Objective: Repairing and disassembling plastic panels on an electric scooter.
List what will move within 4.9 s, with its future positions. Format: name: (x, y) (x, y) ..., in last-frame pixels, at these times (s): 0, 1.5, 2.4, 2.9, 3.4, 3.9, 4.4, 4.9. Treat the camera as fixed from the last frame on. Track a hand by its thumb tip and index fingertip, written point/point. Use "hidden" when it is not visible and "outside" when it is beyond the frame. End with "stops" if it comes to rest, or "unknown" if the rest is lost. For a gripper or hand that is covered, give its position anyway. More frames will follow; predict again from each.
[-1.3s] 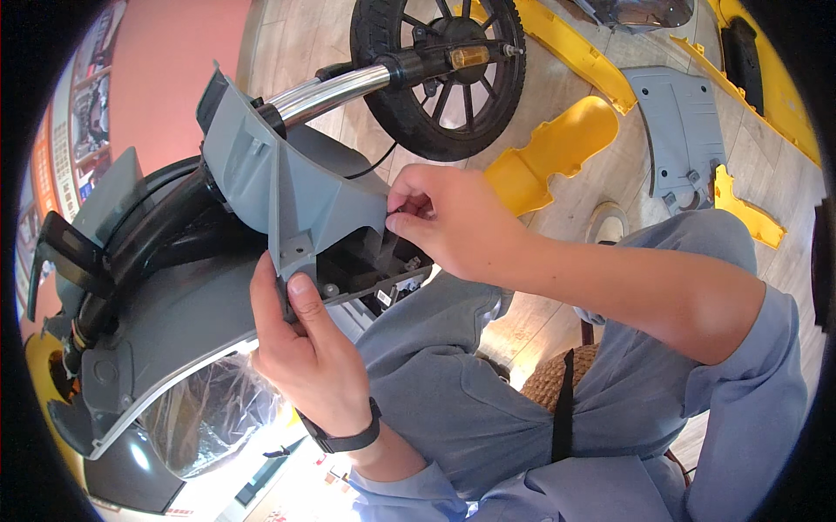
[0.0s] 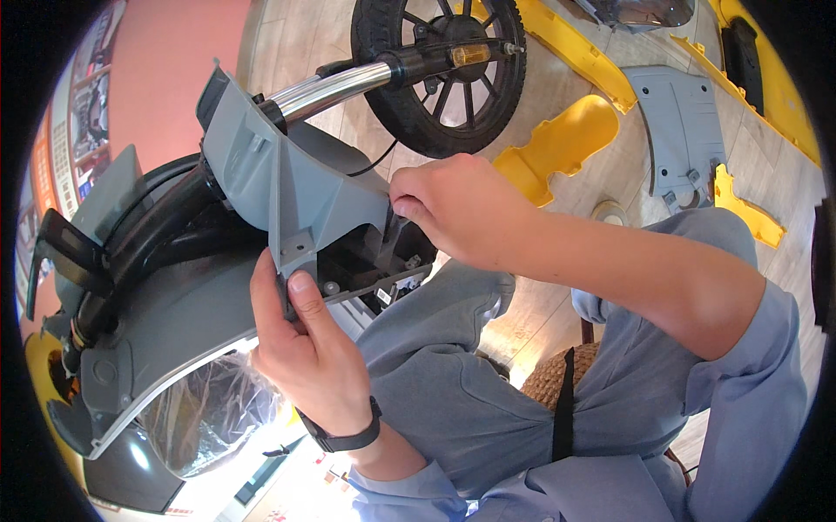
small dark screwdriver: (389, 227) (391, 215) (470, 112) (457, 214) (336, 281) (329, 302) (339, 287) (368, 187)
left hand: (294, 271)/(268, 250) (305, 261)/(278, 236) (456, 185)/(457, 143) (442, 198)/(430, 135) (247, 286)/(214, 184) (250, 299)/(218, 211) (270, 285)/(274, 215) (340, 207)/(371, 158)
right hand: (404, 208)/(409, 202) (392, 200)/(414, 200) (532, 137)/(518, 110) (506, 233)/(511, 209) (389, 295)/(369, 287) (385, 305)/(353, 313) (393, 293)/(368, 292) (390, 174)/(380, 154)

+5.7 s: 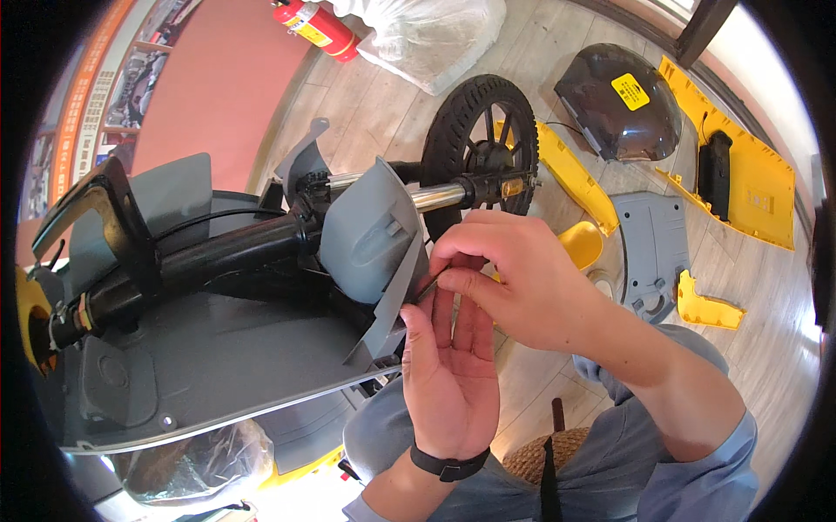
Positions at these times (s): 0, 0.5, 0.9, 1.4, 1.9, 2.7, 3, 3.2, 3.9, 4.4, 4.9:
small dark screwdriver: (432, 283) (417, 292) (419, 295) (417, 295) (421, 290) (419, 296) (417, 293) (417, 294) (419, 295) (413, 294) (405, 287)
left hand: (400, 312)/(430, 274) (415, 356)/(445, 353) (347, 374)/(415, 368) (338, 366)/(417, 365) stops
right hand: (452, 279)/(451, 267) (433, 281)/(442, 273) (417, 279)/(438, 269) (432, 280)/(432, 273) (441, 283)/(436, 270) (429, 275)/(430, 271) (422, 273)/(424, 273) (423, 275)/(424, 269) (427, 273)/(440, 265) (422, 276)/(428, 269) (414, 271)/(416, 266)

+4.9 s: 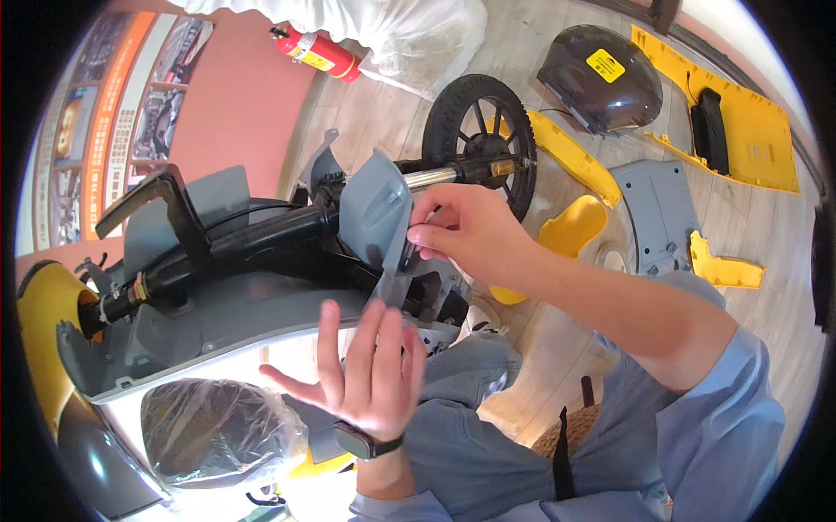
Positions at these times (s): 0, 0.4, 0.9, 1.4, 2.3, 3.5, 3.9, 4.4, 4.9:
left hand: (400, 335)/(380, 316) (354, 284)/(386, 226) (352, 299)/(414, 194) (351, 298)/(415, 216) (352, 300)/(409, 224) (354, 296)/(413, 211) (356, 298)/(413, 210) (355, 298)/(413, 214) (351, 299)/(404, 223)
right hand: (414, 235)/(417, 233) (405, 226)/(407, 217) (417, 216)/(415, 214) (416, 217)/(413, 211) (414, 216)/(419, 214) (409, 222)/(407, 209) (409, 233)/(407, 222) (405, 232)/(413, 223) (398, 235)/(411, 232)

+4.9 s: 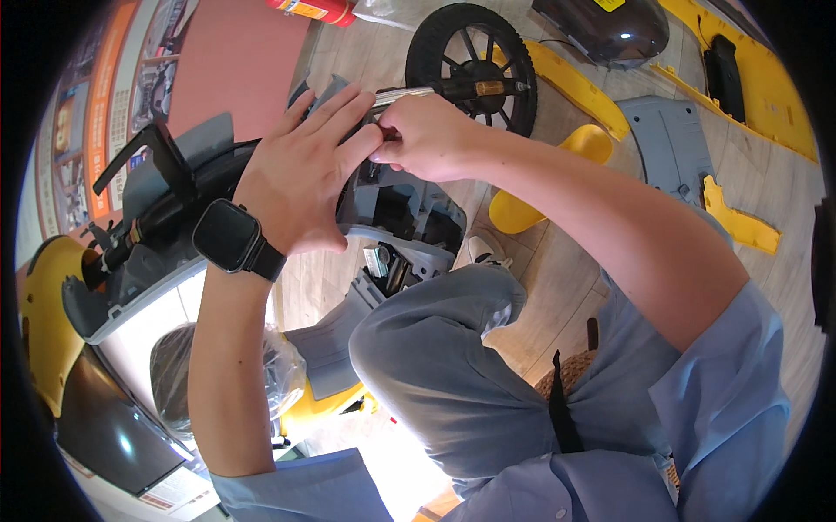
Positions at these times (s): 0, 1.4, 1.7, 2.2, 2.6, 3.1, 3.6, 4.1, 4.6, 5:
small dark screwdriver: (378, 170) (380, 162) (377, 164) (380, 165) (402, 132) (393, 133) (438, 37) hidden hidden hidden
left hand: (328, 221)/(371, 139) (336, 226)/(372, 140) (334, 226)/(371, 139) (335, 228)/(371, 144) (338, 224)/(381, 129) (336, 232)/(386, 137) (524, 302)/(522, 273) (566, 275)/(565, 271) (569, 267)/(568, 267) (579, 269)/(578, 268)
right hand: (374, 156)/(389, 153) (377, 140)/(398, 152) (379, 145)/(384, 160) (385, 143)/(405, 149) (388, 143)/(390, 146) (385, 134)/(389, 137) (429, 9)/(427, 24) (360, 124)/(390, 122) (360, 118)/(371, 113) (364, 127)/(384, 122)

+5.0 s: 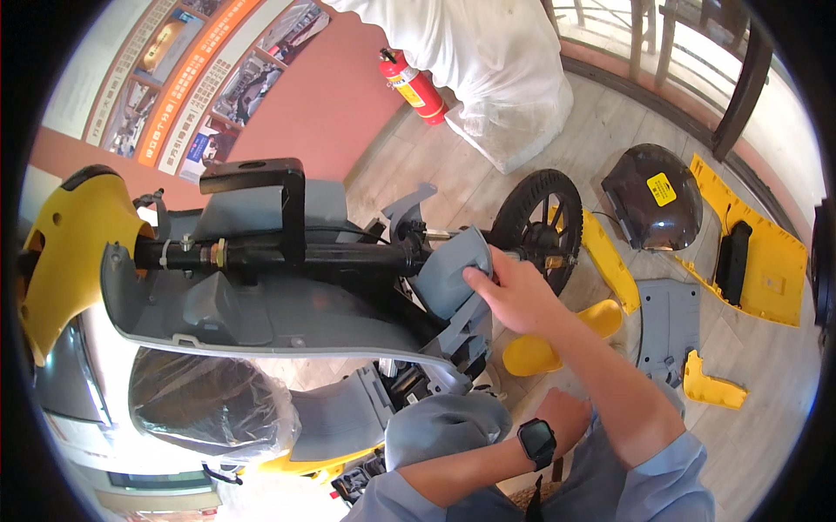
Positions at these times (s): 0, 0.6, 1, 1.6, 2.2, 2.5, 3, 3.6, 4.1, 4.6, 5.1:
small gray U-shaped plastic cover: (664, 369) (664, 369) (664, 369) (664, 369) (664, 369) (664, 369) (664, 369) (664, 369) (664, 369) (655, 350) (626, 339)
left hand: (574, 418)/(573, 417) (570, 415)/(566, 418) (569, 417)/(563, 419) (547, 422)/(537, 423) (559, 417)/(555, 416) (572, 414)/(568, 413) (554, 421)/(551, 420) (516, 383)/(509, 372) (572, 382)/(554, 373) (576, 383)/(565, 371) (543, 402)/(523, 391)
right hand: (470, 271)/(478, 267) (478, 253)/(481, 245) (480, 259)/(481, 252) (519, 218)/(512, 230) (582, 223)/(582, 240) (591, 227)/(589, 244) (765, 186)/(756, 189) (644, 420)/(652, 419) (645, 397)/(651, 390) (681, 343)/(688, 341) (632, 355)/(635, 362)

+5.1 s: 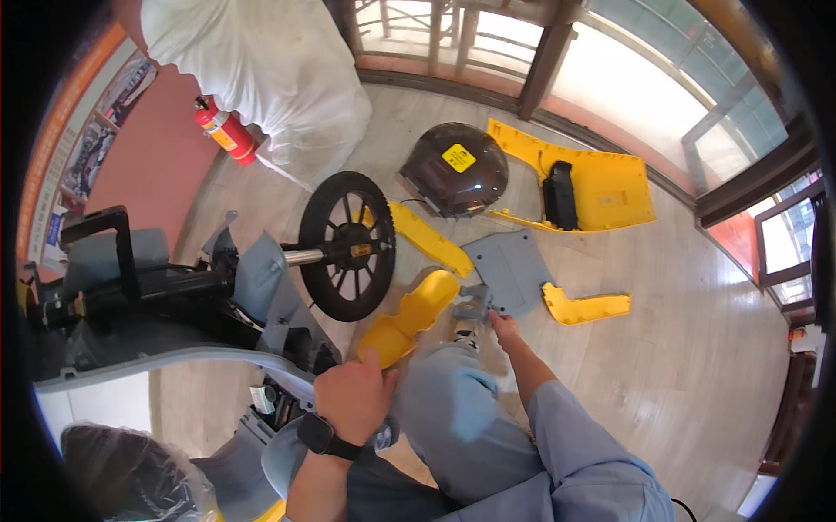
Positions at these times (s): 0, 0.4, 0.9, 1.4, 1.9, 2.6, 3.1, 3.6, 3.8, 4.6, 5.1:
small gray U-shaped plastic cover: (472, 303) (468, 301) (95, 167) hidden (52, 262) (67, 304) (92, 336) (52, 296) (56, 281) (47, 312) (51, 293)
left hand: (391, 376)/(368, 373) (410, 350)/(394, 350) (415, 354)/(407, 349) (392, 390)/(377, 379) unknown
right hand: (485, 314)/(492, 319) (495, 286)/(491, 290) (157, 94)/(138, 120) unknown

